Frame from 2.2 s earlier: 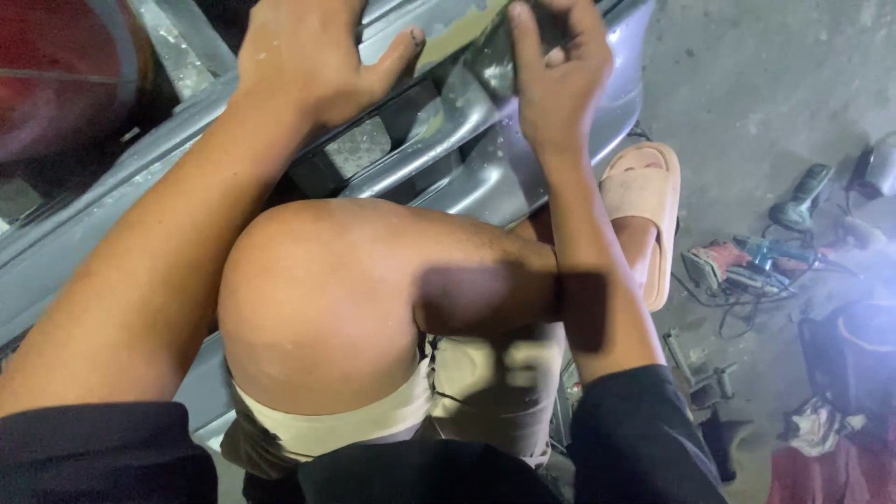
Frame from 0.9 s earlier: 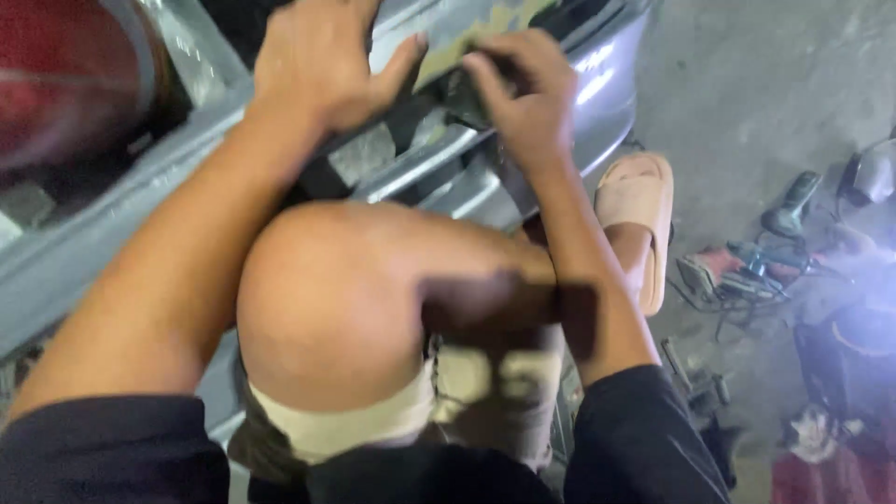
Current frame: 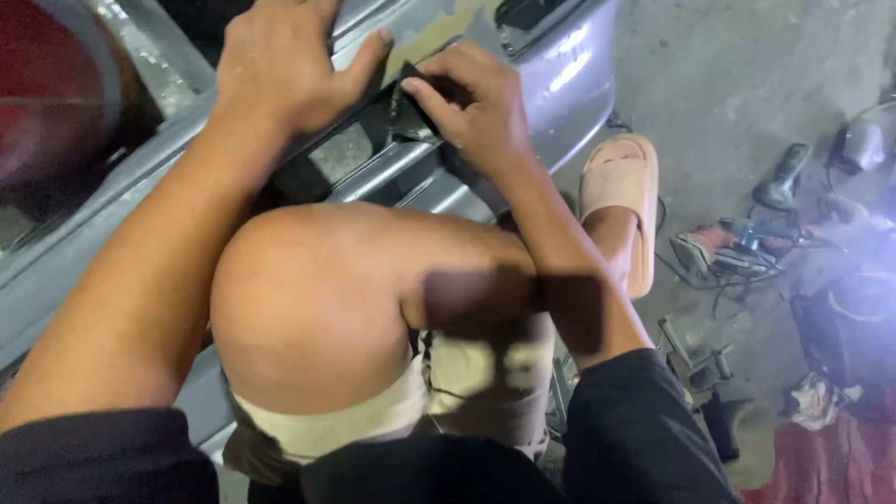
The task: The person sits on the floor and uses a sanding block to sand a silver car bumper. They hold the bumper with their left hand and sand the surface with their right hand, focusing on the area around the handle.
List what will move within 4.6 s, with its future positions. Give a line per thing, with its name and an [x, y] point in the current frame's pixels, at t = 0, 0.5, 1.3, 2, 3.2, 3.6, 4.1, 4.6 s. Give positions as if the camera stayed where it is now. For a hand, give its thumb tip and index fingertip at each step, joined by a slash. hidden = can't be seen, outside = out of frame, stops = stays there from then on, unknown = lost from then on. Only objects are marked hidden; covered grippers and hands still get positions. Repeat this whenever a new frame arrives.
dark sanding block: [417, 106] [443, 83] [430, 101] [422, 102] [409, 110] [429, 79] [420, 91] [450, 61]
right hand: [428, 64]/[440, 59] [442, 56]/[454, 58] [443, 53]/[451, 42] [440, 52]/[450, 44] [424, 66]/[435, 59] [445, 34]/[446, 14] [427, 52]/[427, 30] [436, 41]/[435, 23]

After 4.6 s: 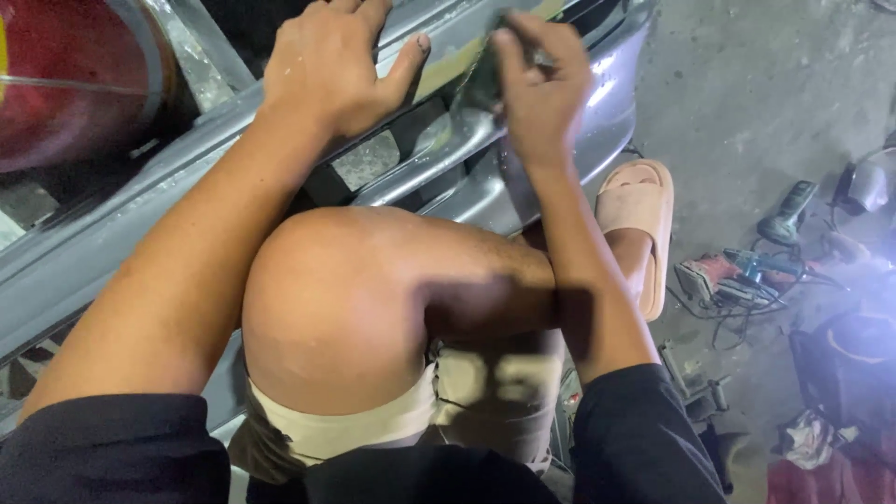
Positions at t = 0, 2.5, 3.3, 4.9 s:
dark sanding block: [490, 70] [511, 72] [505, 72] [602, 68]
left hand: [423, 37]/[385, 15] [416, 106]/[379, 53] [417, 104]/[378, 48] [422, 105]/[380, 37]
right hand: [478, 49]/[480, 32] [512, 41]/[519, 66] [497, 45]/[503, 51] [617, 36]/[623, 44]

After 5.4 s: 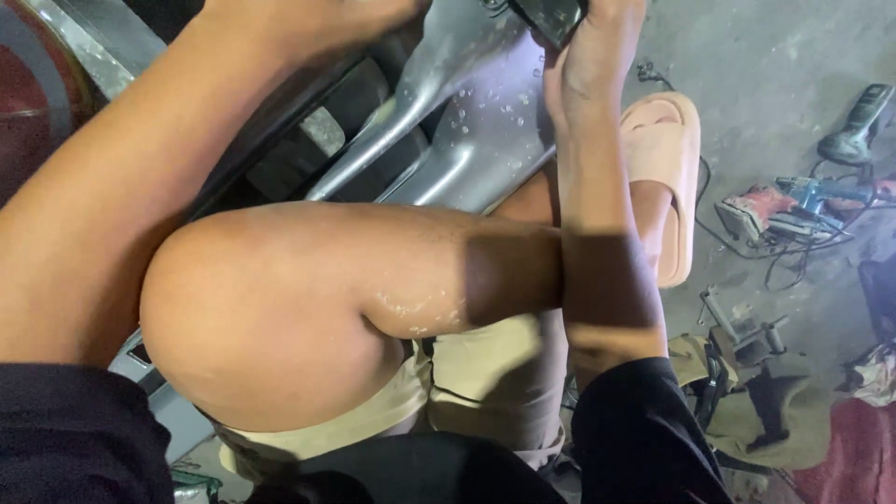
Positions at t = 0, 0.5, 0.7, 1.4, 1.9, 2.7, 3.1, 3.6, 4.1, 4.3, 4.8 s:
dark sanding block: [547, 17] [503, 22] [497, 18] [422, 61] [413, 69] [424, 56] [408, 57] [412, 55] [484, 15] [392, 87] [397, 81]
right hand: outside outside outside [438, 86]/[400, 50] [418, 86]/[381, 52] [432, 60]/[394, 41] [428, 69]/[395, 45] [429, 52]/[388, 46] [518, 34]/outside [379, 64]/[364, 61] [395, 48]/[391, 52]

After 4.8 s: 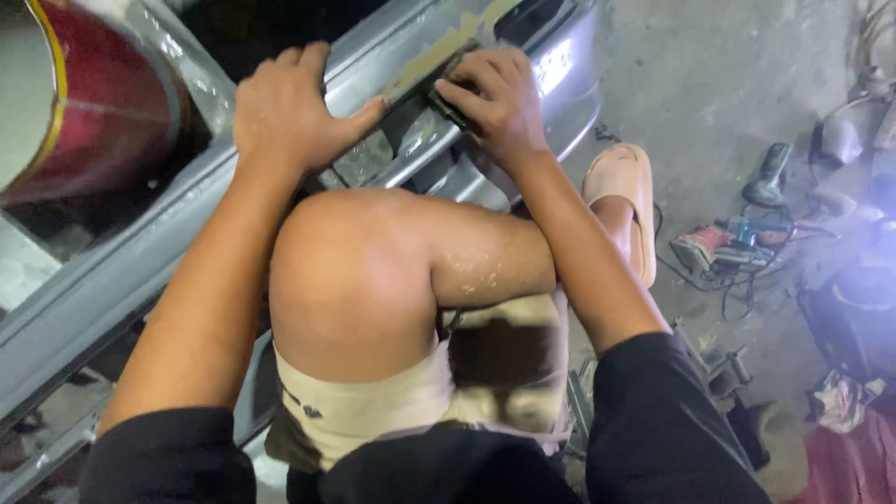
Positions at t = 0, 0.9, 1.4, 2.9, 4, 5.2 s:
dark sanding block: [454, 95] [457, 65] [442, 111] [400, 112] [421, 106] [507, 57]
left hand: [384, 96]/[329, 58] [371, 74]/[328, 47] stops
right hand: [455, 72]/[452, 75] [476, 62]/[460, 41] [438, 103]/[460, 113] [409, 95]/[417, 111] [417, 88]/[433, 107] [523, 28]/[503, 53]

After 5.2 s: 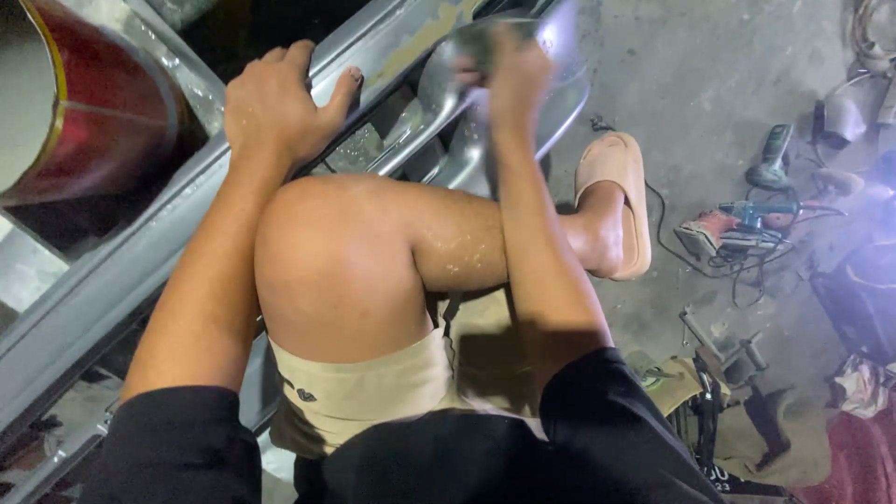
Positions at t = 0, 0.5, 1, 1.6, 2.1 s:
dark sanding block: [484, 50] [562, 40] [515, 38] [401, 83] [400, 90]
left hand: [353, 72]/[311, 64] [389, 88]/[353, 15] outside/[318, 19] [334, 107]/[287, 80] [335, 104]/[287, 91]
right hand: [498, 21]/[481, 47] [571, 39]/[561, 46] [516, 31]/[506, 25] [370, 85]/[395, 89] [373, 84]/[397, 104]

